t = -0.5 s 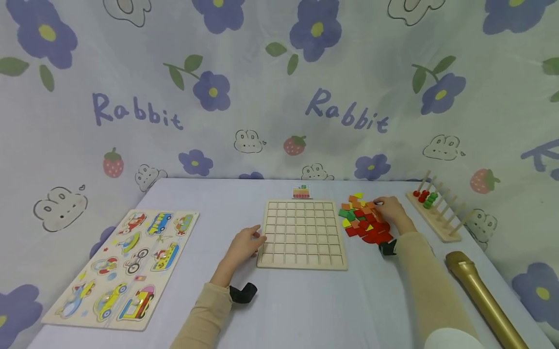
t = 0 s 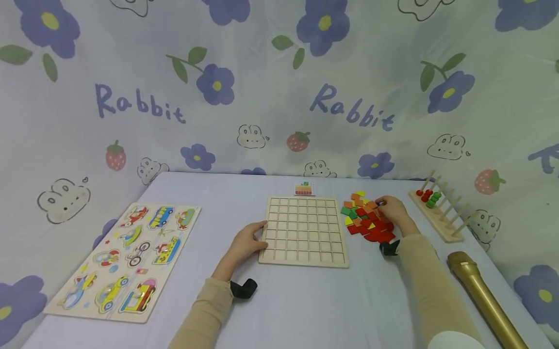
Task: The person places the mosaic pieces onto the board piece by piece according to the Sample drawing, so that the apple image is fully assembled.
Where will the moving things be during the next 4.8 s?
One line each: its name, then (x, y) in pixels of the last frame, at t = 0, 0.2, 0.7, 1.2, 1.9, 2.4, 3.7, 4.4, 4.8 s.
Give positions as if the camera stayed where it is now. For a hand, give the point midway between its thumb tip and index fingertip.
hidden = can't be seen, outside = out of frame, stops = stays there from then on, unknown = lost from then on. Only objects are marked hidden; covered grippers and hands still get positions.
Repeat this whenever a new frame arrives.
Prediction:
blue half-round mosaic piece: (381, 204) (380, 203) (341, 197) (294, 201) (292, 209) stops
right hand: (377, 206) (376, 206) (336, 192) (290, 203) (286, 208) (320, 195) (347, 215) (346, 219) (342, 208)

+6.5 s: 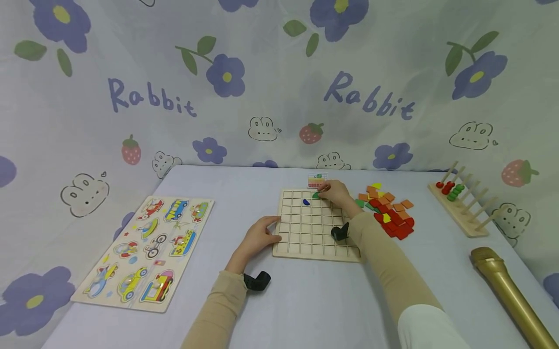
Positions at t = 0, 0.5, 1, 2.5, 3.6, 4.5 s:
green mosaic piece: (360, 203) (360, 203) (360, 203) (326, 195) stops
right hand: (314, 195) (339, 187) (354, 201) (324, 192) (345, 188) (378, 211)

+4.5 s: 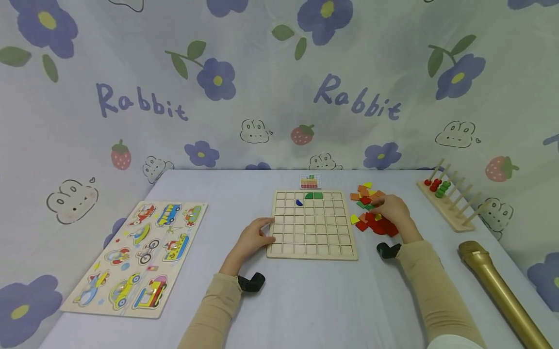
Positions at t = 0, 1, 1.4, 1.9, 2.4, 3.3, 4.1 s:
green mosaic piece: (367, 201) (337, 200) (320, 202) stops
right hand: (369, 209) (334, 197) (317, 199) (315, 202) (316, 200) (364, 203) (361, 202)

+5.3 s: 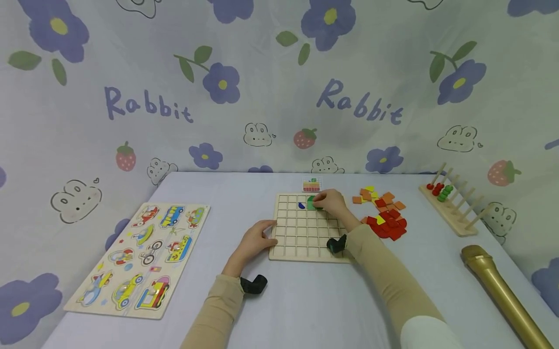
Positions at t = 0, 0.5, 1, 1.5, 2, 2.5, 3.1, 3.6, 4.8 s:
yellow square mosaic piece: (370, 189) (370, 189) (371, 188) (371, 187) (370, 190) (346, 186) (284, 210) stops
right hand: (309, 203) (308, 205) (349, 188) (368, 189) (370, 189) (344, 180) (280, 207) (278, 211) (323, 195)

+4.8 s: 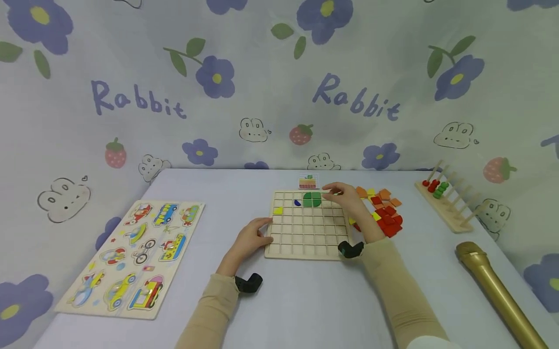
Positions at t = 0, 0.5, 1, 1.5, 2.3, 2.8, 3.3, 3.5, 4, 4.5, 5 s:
yellow square mosaic piece: (376, 216) (376, 216) (376, 217) (376, 214) (292, 208) (287, 211) stops
right hand: (319, 192) (369, 206) (372, 216) (374, 217) (289, 206) (284, 209) (284, 211) (285, 207) (329, 197) (347, 214) (347, 220)

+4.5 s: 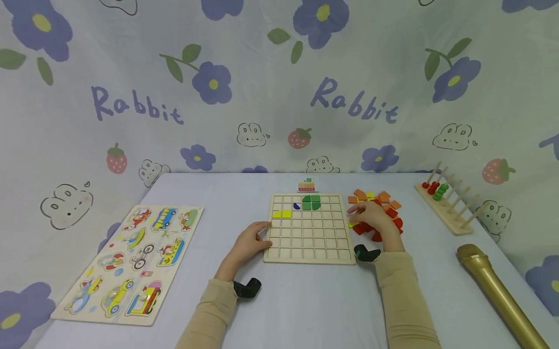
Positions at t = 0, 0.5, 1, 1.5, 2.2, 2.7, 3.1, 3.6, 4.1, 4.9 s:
yellow square mosaic piece: (352, 223) (352, 221) (352, 219) (342, 203) (295, 214) stops
yellow square mosaic piece: (370, 195) (370, 195) (370, 195) (370, 195) (370, 195) (370, 195) (370, 195) (368, 195) (367, 195) (344, 187)
right hand: (346, 217) (346, 223) (346, 221) (335, 202) (290, 210) (289, 211) (300, 208) (343, 193) (364, 195) (340, 185)

